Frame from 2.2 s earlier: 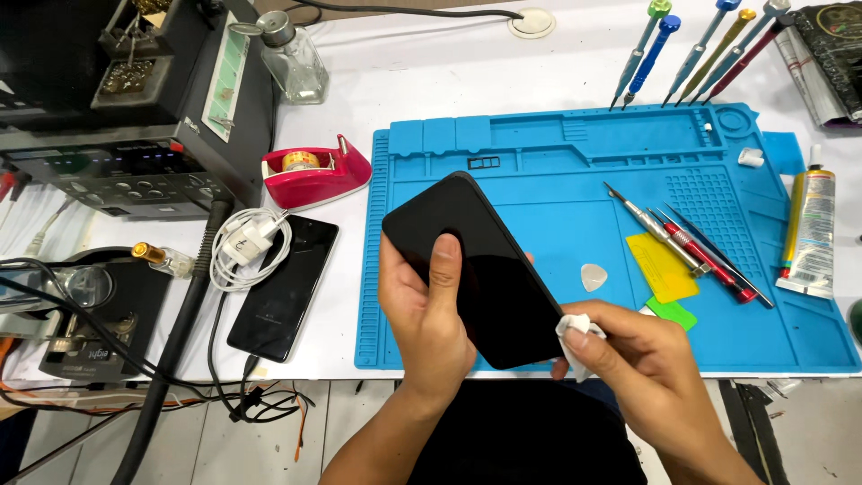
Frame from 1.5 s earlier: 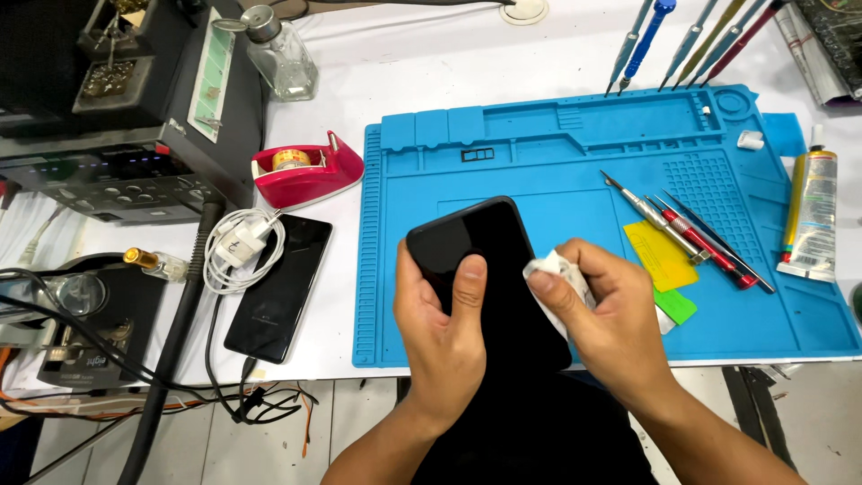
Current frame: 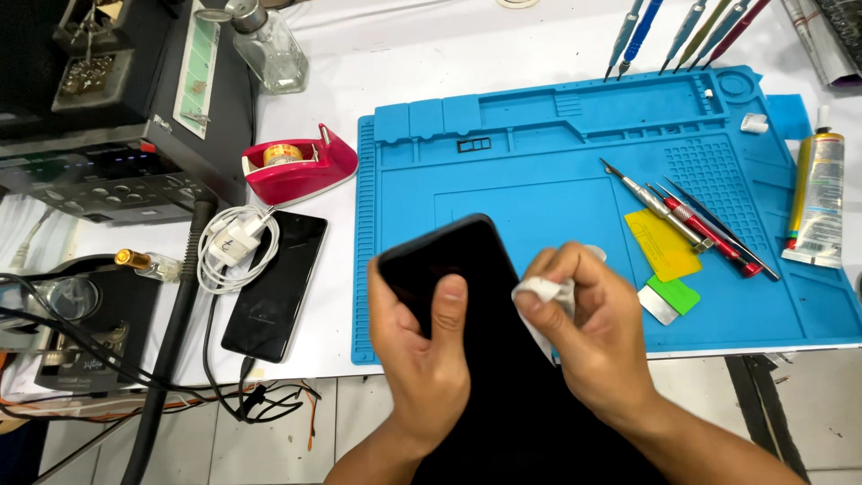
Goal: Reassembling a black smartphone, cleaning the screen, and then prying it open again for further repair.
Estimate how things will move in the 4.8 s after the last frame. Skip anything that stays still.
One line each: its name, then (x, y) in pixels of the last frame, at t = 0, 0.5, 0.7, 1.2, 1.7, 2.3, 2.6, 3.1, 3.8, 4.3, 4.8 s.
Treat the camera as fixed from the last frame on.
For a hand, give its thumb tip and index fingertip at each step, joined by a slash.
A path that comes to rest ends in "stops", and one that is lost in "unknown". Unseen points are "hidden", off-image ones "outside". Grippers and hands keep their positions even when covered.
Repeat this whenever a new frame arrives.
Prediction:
black smartphone: (471, 310) (452, 283) (463, 295) (427, 262) (457, 272) (499, 313) (499, 317) (460, 274) (467, 264) stops
crumpled white wipe: (545, 306) (540, 307) (526, 261) (598, 324) (544, 314) (560, 193) (569, 194) stops
green-handled metal pry blade: (668, 298) (668, 298) (668, 298) (668, 298) (668, 298) (668, 298) (668, 298) (668, 298) (634, 293) (550, 294) (557, 295)
left hand: (454, 283)/(433, 247) (427, 261)/(407, 231) (436, 263)/(422, 236) (388, 218)/(384, 193) (439, 243)/(429, 218) (477, 260)/(477, 231) (479, 261)/(479, 228) (442, 240)/(427, 215) (473, 241)/(431, 215) (477, 246)/(427, 221) (477, 246)/(428, 223)
right hand: (520, 290)/(547, 300) (513, 298)/(537, 306) (498, 264)/(527, 272) (588, 310)/(598, 295) (530, 292)/(538, 294) (567, 226)/(546, 155) (674, 223)/(656, 205) (695, 280)/(675, 252) (625, 322)/(645, 296) (548, 311)/(554, 308) (550, 310)/(556, 308)

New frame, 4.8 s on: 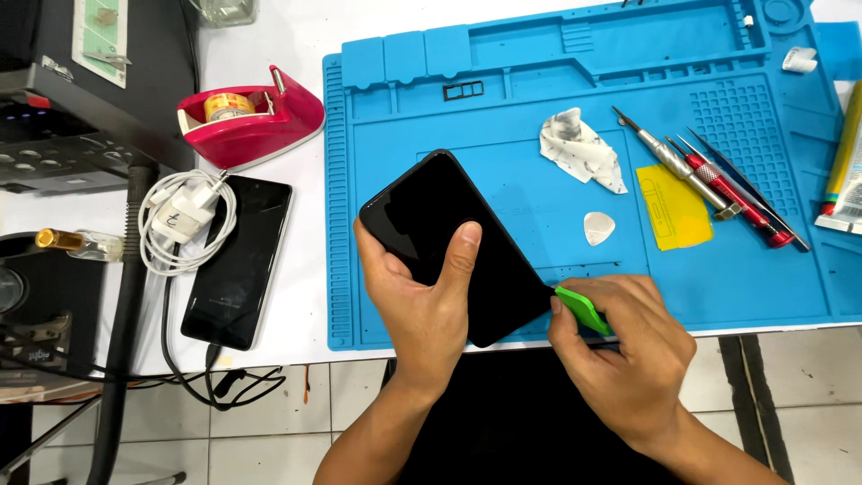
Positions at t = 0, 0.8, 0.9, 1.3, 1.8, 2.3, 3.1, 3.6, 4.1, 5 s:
black smartphone: (457, 248) (446, 252) (446, 253) (450, 255) (454, 254) (456, 255) (463, 254) (462, 253) (466, 261) (471, 259)
green-handled metal pry blade: (578, 307) (517, 283) (502, 261) (520, 282) (524, 274) (522, 266) (553, 303) (540, 262) (524, 207) (562, 296)
left hand: (470, 224)/(409, 194) (467, 224)/(407, 192) (470, 225)/(412, 194) (474, 228)/(413, 191) (479, 232)/(421, 195) (481, 232)/(422, 194) (486, 233)/(428, 194) (487, 235)/(426, 193) (491, 242)/(430, 200) (499, 241)/(435, 197)
right hand: (555, 293)/(561, 292) (517, 254)/(524, 261) (503, 229)/(510, 238) (520, 255)/(529, 266) (523, 244)/(527, 255) (519, 242)/(530, 258) (537, 279)/(545, 283) (525, 246)/(532, 256) (508, 197)/(516, 214) (538, 264)/(546, 272)

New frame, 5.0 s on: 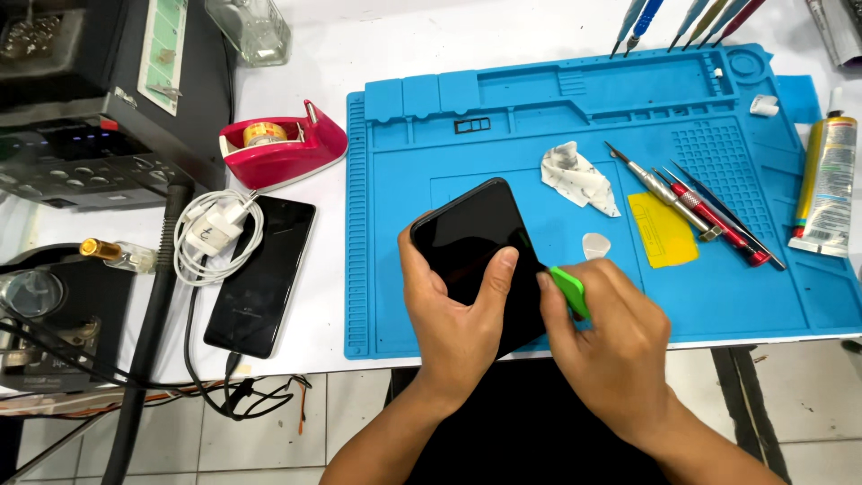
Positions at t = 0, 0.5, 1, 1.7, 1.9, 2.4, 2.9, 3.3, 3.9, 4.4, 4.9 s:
black smartphone: (485, 265) (490, 265) (486, 267) (493, 268) (491, 267) (479, 263) (502, 276) (512, 293) (523, 303) (526, 303) (536, 310)
green-handled metal pry blade: (567, 288) (576, 298) (570, 300) (563, 243) (561, 243) (711, 283) stops
left hand: (510, 249)/(453, 212) (510, 247)/(457, 209) (511, 249)/(454, 210) (515, 254)/(458, 218) (514, 253)/(458, 215) (485, 233)/(435, 188) (514, 247)/(473, 198) (533, 276)/(489, 225) (547, 296)/(503, 241) (550, 291)/(506, 240) (557, 287)/(510, 237)
right hand: (543, 272)/(551, 279) (548, 283)/(556, 289) (547, 284)/(555, 287) (536, 229)/(543, 242) (534, 237)/(541, 248) (662, 292)/(691, 233) (602, 311)/(575, 292) (557, 281)/(576, 307) (562, 266)/(581, 304) (565, 252)/(591, 287) (560, 217)/(597, 266)

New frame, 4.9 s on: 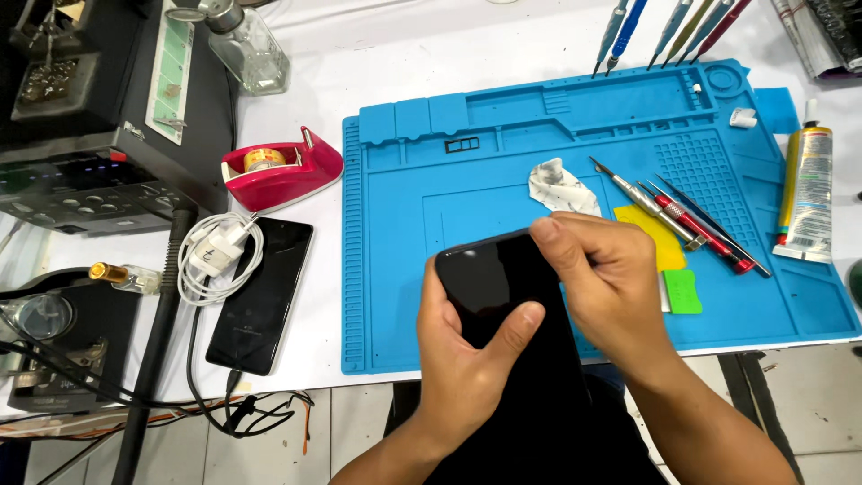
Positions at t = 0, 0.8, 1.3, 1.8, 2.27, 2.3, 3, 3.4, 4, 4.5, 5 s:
black smartphone: (512, 321) (440, 273) (426, 269) (456, 247) (490, 297) (478, 289) (444, 269) stops
green-handled metal pry blade: (679, 291) (679, 291) (679, 291) (679, 291) (679, 291) (679, 291) (661, 310) (654, 294) (586, 307) (550, 306) (546, 310)
left hand: (529, 298)/(487, 251) (442, 247)/(389, 204) (423, 242)/(370, 203) (368, 254)/(371, 216) (492, 297)/(484, 249) (480, 288)/(468, 244) (445, 264)/(422, 233) (443, 266)/(422, 235) (447, 265)/(424, 236) (446, 265)/(416, 230) (445, 264)/(414, 228)
right hand: (532, 232)/(570, 277) (601, 286)/(558, 296) (552, 344)/(518, 296) (554, 297)/(522, 279) (632, 197)/(596, 172) (656, 192)/(635, 165) (645, 314)/(655, 292) (605, 308)/(612, 302) (565, 320)/(564, 302) (534, 308)/(538, 300) (531, 309)/(535, 305)

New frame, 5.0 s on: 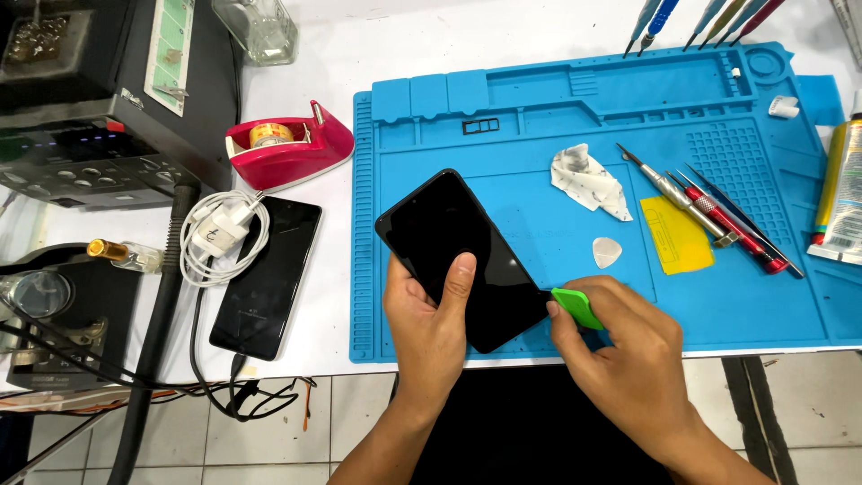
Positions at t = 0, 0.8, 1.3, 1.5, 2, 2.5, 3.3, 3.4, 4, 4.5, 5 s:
black smartphone: (463, 260) (538, 286) (471, 264) (463, 251) (451, 254) (454, 258) (450, 258) (448, 257) (447, 259) stops
green-handled metal pry blade: (572, 306) (603, 300) (633, 281) (599, 282) (561, 298) (553, 300) (549, 303) (546, 300) (528, 282) (510, 240) (513, 241)
left hand: (467, 254)/(433, 213) (562, 301)/(553, 305) (465, 246)/(466, 292) (465, 243)/(451, 209) (457, 238)/(404, 203) (464, 239)/(411, 206) (462, 242)/(408, 208) (461, 241)/(413, 212) (461, 246)/(413, 215) (465, 248)/(415, 220) (468, 250)/(418, 221)
right hand: (554, 304)/(557, 299) (573, 314)/(574, 302) (615, 287)/(610, 285) (576, 292)/(572, 287) (537, 297)/(540, 292) (532, 295)/(541, 297) (525, 297)/(534, 301) (523, 296)/(531, 299) (516, 284)/(522, 285) (502, 238)/(504, 248) (499, 233)/(504, 244)

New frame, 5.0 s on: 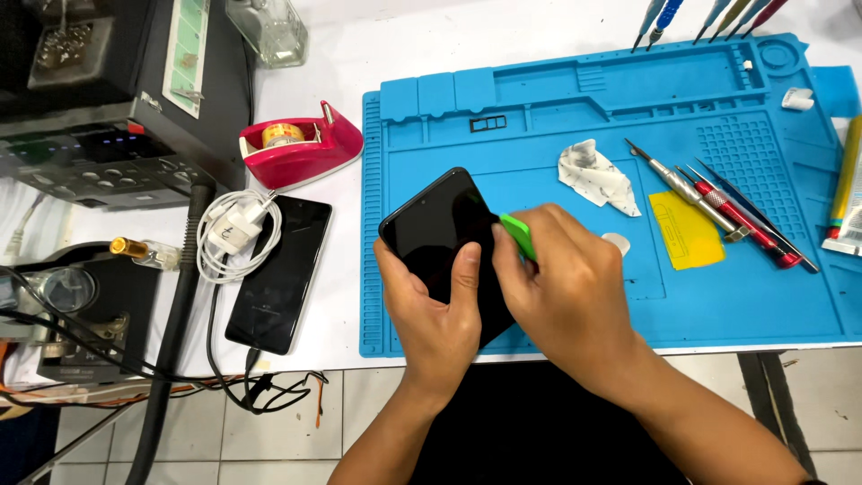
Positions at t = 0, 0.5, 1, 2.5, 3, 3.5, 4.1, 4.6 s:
green-handled metal pry blade: (516, 234) (538, 273) (500, 188) (515, 219) (552, 297) (495, 180) (536, 269) (528, 267)
right hand: (504, 228)/(508, 238) (518, 270)/(526, 276) (491, 187)/(497, 199) (502, 210)/(508, 222) (533, 291)/(539, 296) (482, 176)/(488, 186) (515, 264)/(523, 273) (513, 259)/(524, 276)

